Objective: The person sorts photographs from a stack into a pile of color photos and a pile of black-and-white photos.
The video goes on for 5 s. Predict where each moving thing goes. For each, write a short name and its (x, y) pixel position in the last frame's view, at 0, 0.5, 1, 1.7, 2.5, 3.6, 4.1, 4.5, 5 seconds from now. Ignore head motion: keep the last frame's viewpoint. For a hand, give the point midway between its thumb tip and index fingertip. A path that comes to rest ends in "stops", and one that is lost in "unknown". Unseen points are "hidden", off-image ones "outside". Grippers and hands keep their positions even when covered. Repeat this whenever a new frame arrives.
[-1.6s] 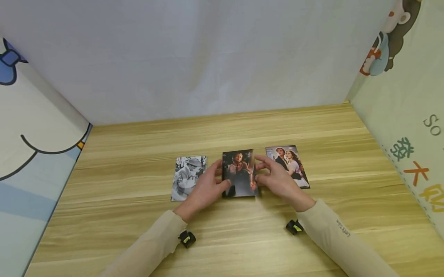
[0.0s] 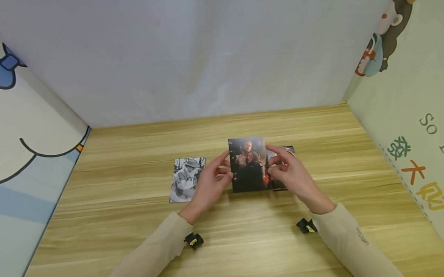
dark color photo of an embracing couple: (249, 164) (254, 161) (263, 159) (284, 165) (293, 165) (292, 167) (290, 168) stops
left hand: (228, 161) (233, 157) (241, 157) (259, 162) (269, 160) (268, 164) (267, 166) (268, 168) (271, 172)
right hand: (263, 157) (269, 154) (277, 153) (295, 157) (303, 155) (301, 158) (299, 161) stops

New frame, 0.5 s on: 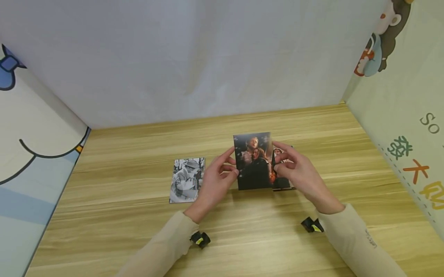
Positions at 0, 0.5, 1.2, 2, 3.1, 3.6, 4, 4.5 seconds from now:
dark color photo of an embracing couple: (254, 161) (263, 159) (283, 165) (293, 164) (292, 167) (290, 168) stops
left hand: (233, 157) (241, 157) (259, 162) (269, 160) (268, 164) (267, 166) (268, 168) (271, 173)
right hand: (269, 154) (277, 153) (295, 157) (303, 155) (301, 158) (299, 161) stops

